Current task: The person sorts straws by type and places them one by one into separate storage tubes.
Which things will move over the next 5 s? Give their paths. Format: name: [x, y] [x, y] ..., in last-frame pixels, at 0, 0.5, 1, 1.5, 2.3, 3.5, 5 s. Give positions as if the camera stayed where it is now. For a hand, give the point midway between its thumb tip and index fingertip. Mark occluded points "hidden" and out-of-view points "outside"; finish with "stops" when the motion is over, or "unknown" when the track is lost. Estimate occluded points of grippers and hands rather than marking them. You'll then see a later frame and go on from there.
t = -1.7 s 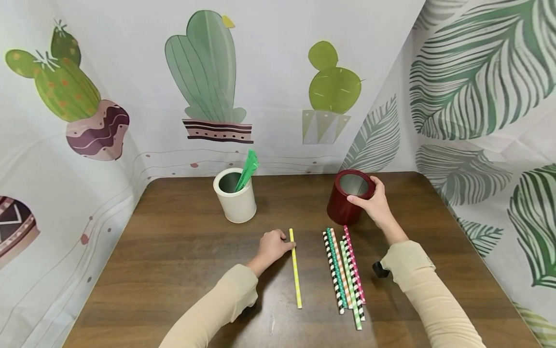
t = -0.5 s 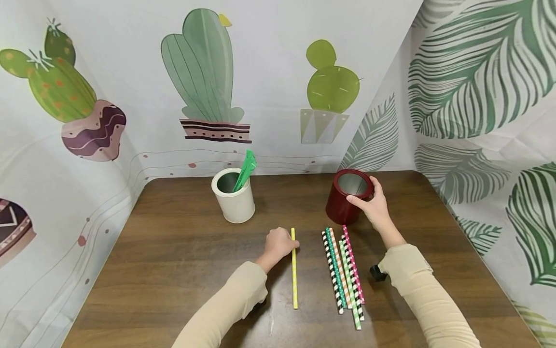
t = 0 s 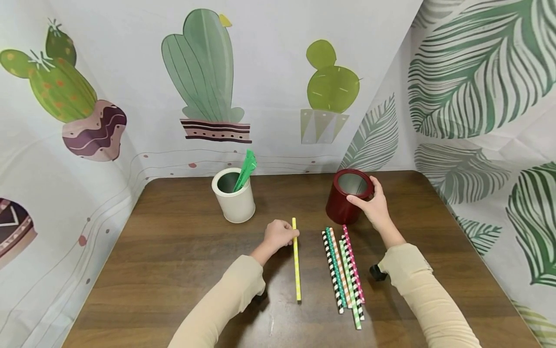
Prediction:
yellow straw: [296, 259] [302, 220] [314, 172] [324, 161] [343, 180] stops
left hand: [296, 236] [298, 196] [300, 153] [314, 149] [340, 169] [331, 206] [329, 243]

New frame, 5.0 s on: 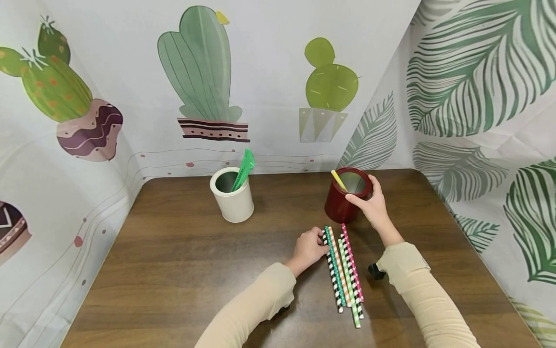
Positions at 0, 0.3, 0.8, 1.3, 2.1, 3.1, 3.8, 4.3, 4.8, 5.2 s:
black and white striped straw: [332, 271] [332, 271] [327, 267] [318, 264] [319, 244] [314, 176] [319, 164] [331, 173] [337, 181] [339, 183]
left hand: [328, 242] [325, 243] [323, 242] [323, 241] [322, 220] [299, 159] [307, 150] [320, 157] [329, 169] [336, 175]

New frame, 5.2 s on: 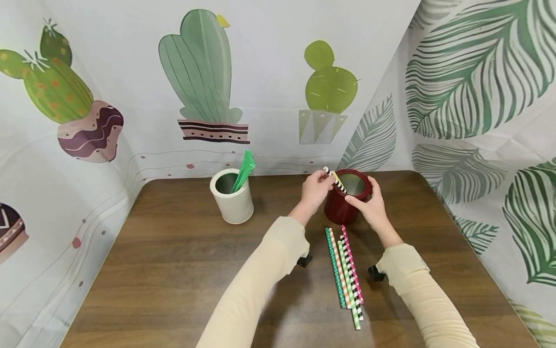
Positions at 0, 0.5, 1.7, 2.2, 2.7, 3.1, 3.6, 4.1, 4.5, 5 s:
teal polka-dot straw: [334, 268] [334, 268] [334, 268] [334, 268] [334, 268] [334, 267] [332, 267] [323, 262] [317, 261] [318, 252]
left hand: [335, 176] [333, 181] [327, 218] [330, 231] [333, 239] [333, 241] [330, 240] [325, 238] [325, 240] [325, 231]

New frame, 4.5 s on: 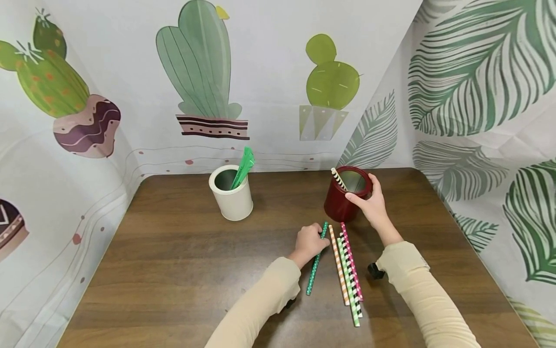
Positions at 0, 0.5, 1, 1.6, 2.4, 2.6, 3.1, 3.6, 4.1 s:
teal polka-dot straw: [317, 258] [318, 249] [324, 238] [322, 196] [325, 163] [330, 168] [331, 167] [338, 178] [340, 180]
left hand: [325, 238] [325, 228] [326, 216] [318, 174] [316, 149] [321, 155] [323, 155] [332, 165] [338, 173]

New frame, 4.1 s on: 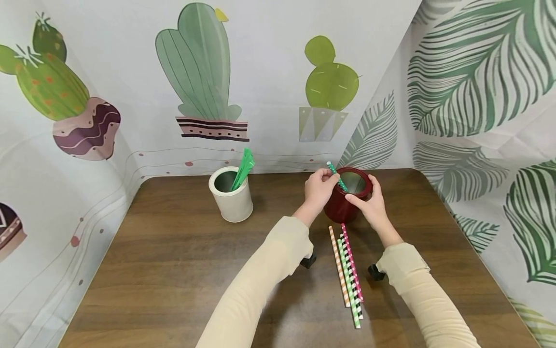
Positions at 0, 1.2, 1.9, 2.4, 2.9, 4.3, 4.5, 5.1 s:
orange and white striped straw: [339, 266] [339, 266] [339, 266] [339, 266] [339, 265] [323, 257] [322, 255] [326, 239]
left hand: [338, 174] [329, 196] [331, 223] [334, 236] [336, 240] [329, 235] [329, 233] [324, 218]

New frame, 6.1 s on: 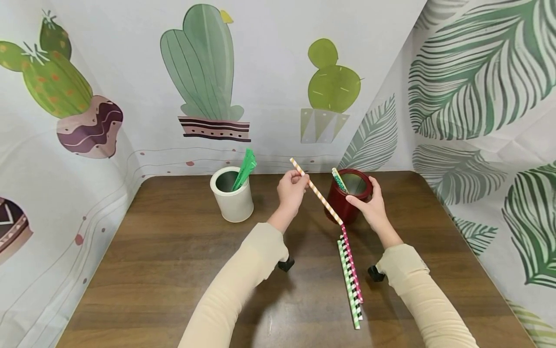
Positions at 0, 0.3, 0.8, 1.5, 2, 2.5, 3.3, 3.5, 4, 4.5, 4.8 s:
orange and white striped straw: [317, 192] [312, 176] [312, 163] [326, 167] [335, 177] [340, 179] stops
left hand: [307, 174] [301, 161] [301, 149] [317, 153] [327, 163] [339, 174] [339, 184] [336, 184] [330, 200] [329, 219] [332, 229]

